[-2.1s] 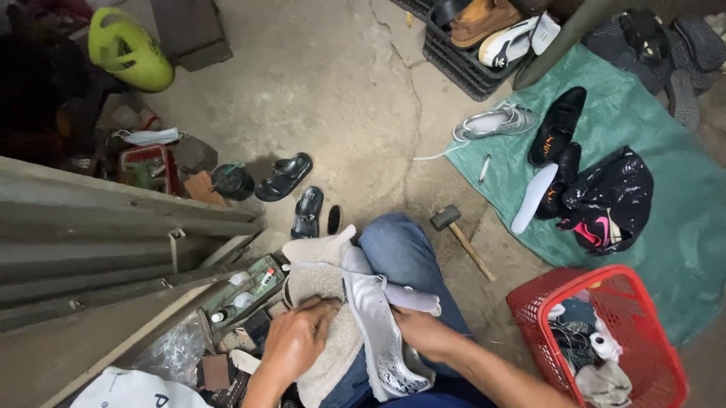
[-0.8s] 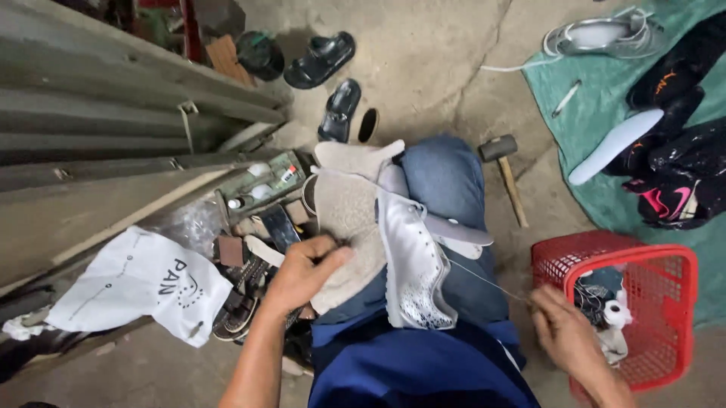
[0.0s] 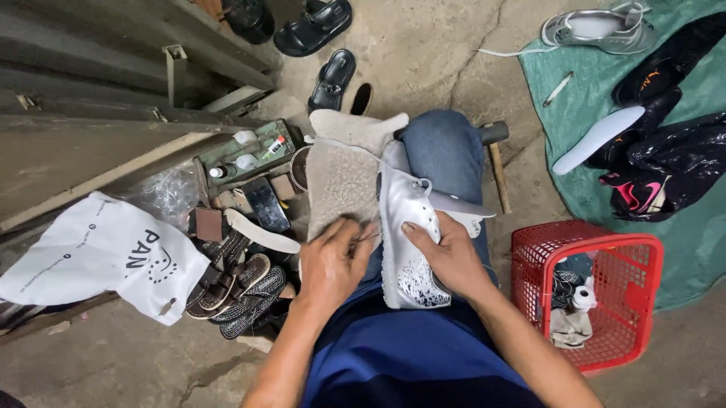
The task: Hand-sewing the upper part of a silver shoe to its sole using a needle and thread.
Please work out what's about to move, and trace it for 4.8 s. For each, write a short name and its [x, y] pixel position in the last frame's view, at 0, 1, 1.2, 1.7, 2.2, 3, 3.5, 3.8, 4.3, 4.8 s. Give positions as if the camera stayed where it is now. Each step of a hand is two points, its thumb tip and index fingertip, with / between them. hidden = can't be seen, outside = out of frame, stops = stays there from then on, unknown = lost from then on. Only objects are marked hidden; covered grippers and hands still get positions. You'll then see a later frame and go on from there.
sewing awl needle: [363, 238] [311, 253] [347, 241] [363, 223] [335, 230] [359, 234] [371, 240] [364, 212] [359, 216] [369, 210]
white sewing thread: [373, 224] [346, 220] [473, 258] [466, 270] [364, 221] [452, 249] [379, 228] [423, 237] [508, 254] [508, 254]
left hand: [371, 229]/[362, 248] [316, 243]/[300, 257] [352, 232]/[336, 234] [365, 208]/[367, 191] [353, 230]/[359, 226] [364, 218]/[367, 202] [372, 215]/[380, 210] [364, 221]/[362, 209] [346, 242]/[356, 220] [353, 240]/[368, 225]
right hand: [408, 227]/[409, 224] [453, 252]/[472, 278] [502, 291]/[510, 308] [495, 280]/[489, 267] [438, 258]/[437, 262] [474, 252]/[453, 247] [446, 277]/[431, 269] [447, 257]/[429, 240] [401, 232]/[397, 224] [400, 232]/[397, 229]

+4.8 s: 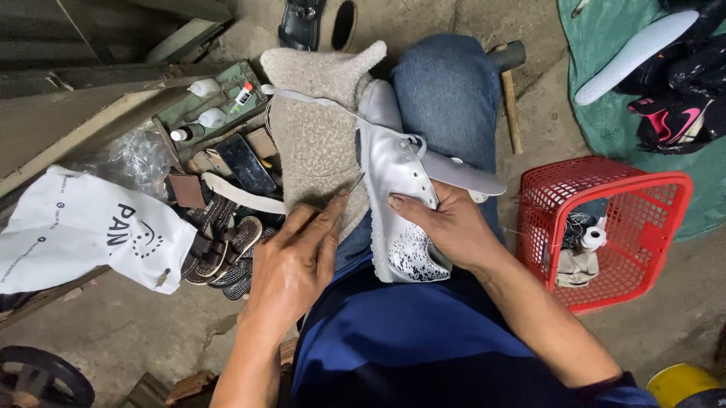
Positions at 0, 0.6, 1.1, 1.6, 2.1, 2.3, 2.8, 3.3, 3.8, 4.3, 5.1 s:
silver sneaker with speckled heel: [398, 187] [395, 189] [388, 188] [391, 183] [398, 205] [398, 205] [398, 205] [397, 213] [396, 203] stops
sewing awl needle: [352, 187] [349, 184] [355, 173] [355, 170] [347, 179] [348, 180] [352, 180] [347, 180] [347, 175] [354, 173] [347, 178]
white sewing thread: [520, 231] [520, 231] [520, 231] [520, 231] [474, 247] [459, 242] [466, 294] hidden hidden hidden [549, 267]
left hand: [335, 226]/[352, 205] [320, 221]/[347, 202] [335, 225]/[348, 194] [340, 206]/[356, 181] [324, 204]/[350, 186] [327, 209]/[349, 190] [340, 202]/[352, 187] [331, 194]/[342, 188] [326, 196]/[344, 191] [336, 186]/[353, 186] [365, 188]/[330, 189]
right hand: [394, 203]/[390, 198] [387, 204]/[385, 206] [374, 194]/[368, 194] [375, 195]/[368, 190] [526, 238]/[533, 230] [459, 245]/[459, 235] [465, 250]/[453, 237] [406, 199]/[388, 212] [397, 184]/[382, 197] [399, 180]/[387, 195] [425, 196]/[425, 228]

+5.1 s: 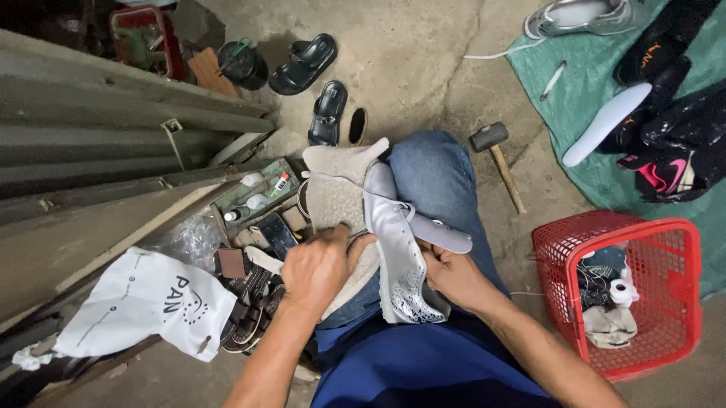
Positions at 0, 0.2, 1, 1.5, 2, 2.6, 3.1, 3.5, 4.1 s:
sewing awl needle: [355, 235] [300, 260] [325, 261] [358, 285] [313, 263] [367, 256] [331, 268] [348, 275] [367, 299]
white sewing thread: [524, 295] [336, 241] [454, 275] [367, 268] [349, 241] [374, 243] [452, 275] [461, 266] [461, 300]
left hand: [370, 242]/[342, 245] [323, 264]/[286, 279] [337, 262]/[315, 279] [367, 269]/[362, 286] [336, 245]/[327, 259] [362, 245]/[361, 244] [343, 260]/[349, 254] [350, 274]/[367, 258] [359, 269]/[370, 271]
right hand: [419, 245]/[422, 272] [418, 254]/[406, 248] [481, 297]/[469, 276] [409, 262]/[406, 241] [416, 276]/[408, 259] [430, 265]/[418, 269] [488, 291]/[475, 292] [539, 307]/[544, 316] [505, 318]/[502, 319]

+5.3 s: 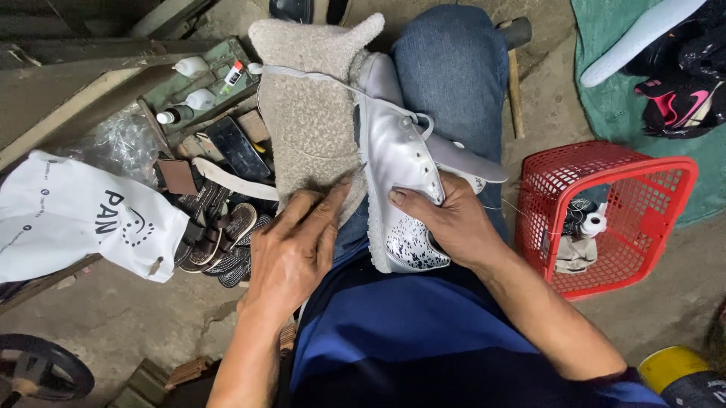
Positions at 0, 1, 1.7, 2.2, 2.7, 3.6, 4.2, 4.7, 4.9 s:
silver sneaker with speckled heel: [400, 169] [389, 167] [392, 165] [390, 183] [384, 181] [391, 178] [384, 171] stops
sewing awl needle: [354, 175] [352, 164] [355, 157] [352, 167] [335, 167] [349, 173] [357, 160] [354, 155] [352, 155]
white sewing thread: [508, 209] [508, 209] [508, 209] [520, 187] [500, 194] [507, 223] [493, 217] [507, 214] [506, 215]
left hand: [332, 212]/[355, 189] [331, 217]/[351, 189] [337, 187]/[357, 165] [334, 197]/[349, 169] [329, 197]/[334, 178] [361, 181]/[332, 194] [336, 195]/[360, 168] [338, 177]/[355, 176] [327, 176]/[352, 172]
right hand: [398, 199]/[394, 191] [390, 192]/[376, 178] [388, 192]/[379, 174] [504, 247]/[511, 228] [428, 204]/[421, 203] [420, 206]/[402, 201] [391, 206]/[385, 207] [401, 181]/[397, 182] [403, 177]/[395, 174]

